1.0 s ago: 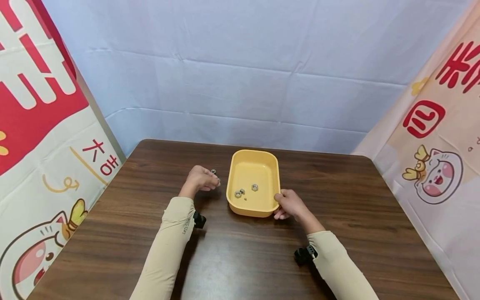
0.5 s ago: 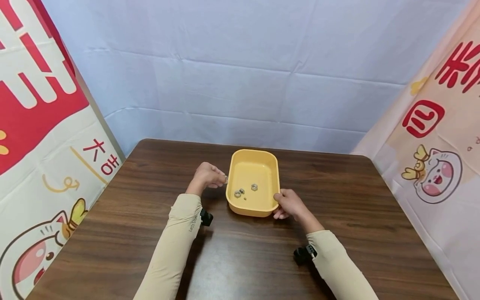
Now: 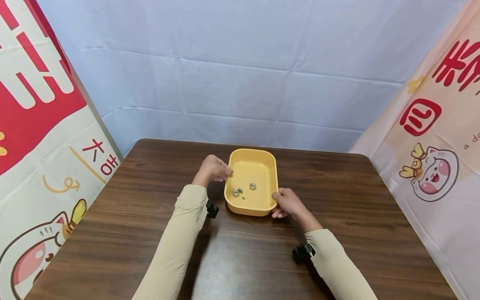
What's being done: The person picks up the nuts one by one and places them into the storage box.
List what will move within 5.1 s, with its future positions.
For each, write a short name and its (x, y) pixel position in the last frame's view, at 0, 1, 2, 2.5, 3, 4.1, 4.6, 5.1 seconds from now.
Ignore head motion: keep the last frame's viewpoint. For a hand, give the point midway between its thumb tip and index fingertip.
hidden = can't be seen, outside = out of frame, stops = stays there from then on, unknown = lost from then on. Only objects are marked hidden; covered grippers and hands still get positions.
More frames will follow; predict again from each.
medium silver hex nut: (232, 175) hidden (258, 192) stops
left hand: (236, 174) (243, 172) (250, 182) (254, 184) (265, 188) (255, 184) (248, 179) (234, 176)

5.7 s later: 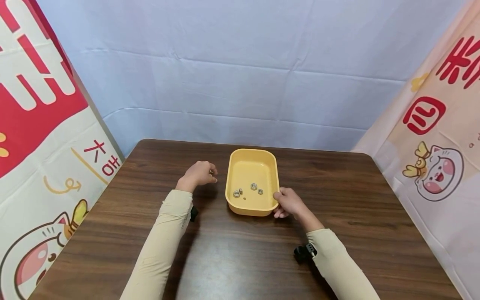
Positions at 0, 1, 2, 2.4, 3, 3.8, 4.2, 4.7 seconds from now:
left hand: (223, 178) (207, 182) (207, 182) (208, 182) (207, 181) (212, 180) (215, 181) (223, 179)

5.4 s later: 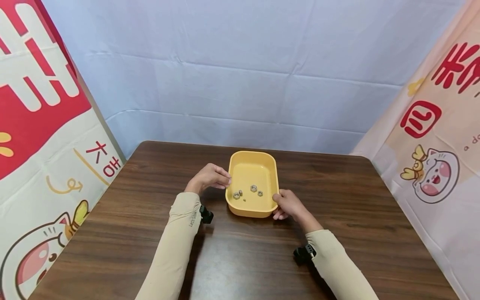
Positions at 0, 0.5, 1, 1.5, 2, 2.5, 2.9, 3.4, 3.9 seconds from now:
left hand: (236, 180) (247, 175) (250, 173) (251, 181) (253, 183) (255, 182) (257, 182) (251, 177) (239, 175)

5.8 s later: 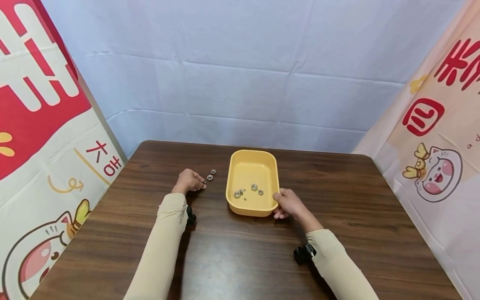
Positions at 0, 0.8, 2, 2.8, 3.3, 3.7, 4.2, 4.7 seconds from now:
tiny silver hex nut: (205, 182) (206, 182) (212, 177) hidden hidden hidden hidden (234, 188)
left hand: (211, 185) (211, 183) (217, 178) (237, 174) (247, 173) (250, 175) (252, 177) (257, 177)

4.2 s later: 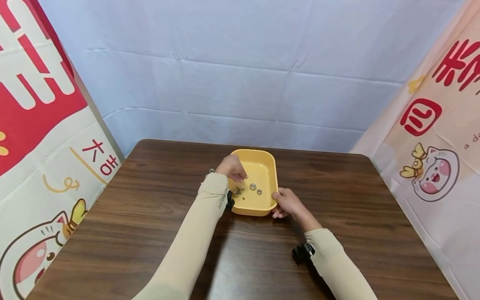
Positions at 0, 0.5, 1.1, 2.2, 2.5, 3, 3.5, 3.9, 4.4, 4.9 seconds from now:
left hand: (251, 177) (256, 177) (248, 172) (221, 174) (214, 176) (214, 177) (216, 178) (214, 177) (213, 178) (221, 177)

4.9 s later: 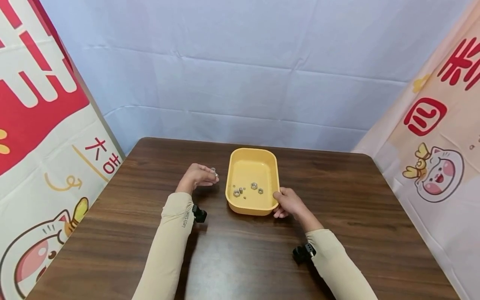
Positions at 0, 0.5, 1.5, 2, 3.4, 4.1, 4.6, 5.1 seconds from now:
large silver hex nut: (217, 176) (231, 168) (245, 173) (247, 184) stops
left hand: (222, 176) (237, 169) (250, 171) (252, 181) (256, 176) (241, 167) (230, 168) (222, 169)

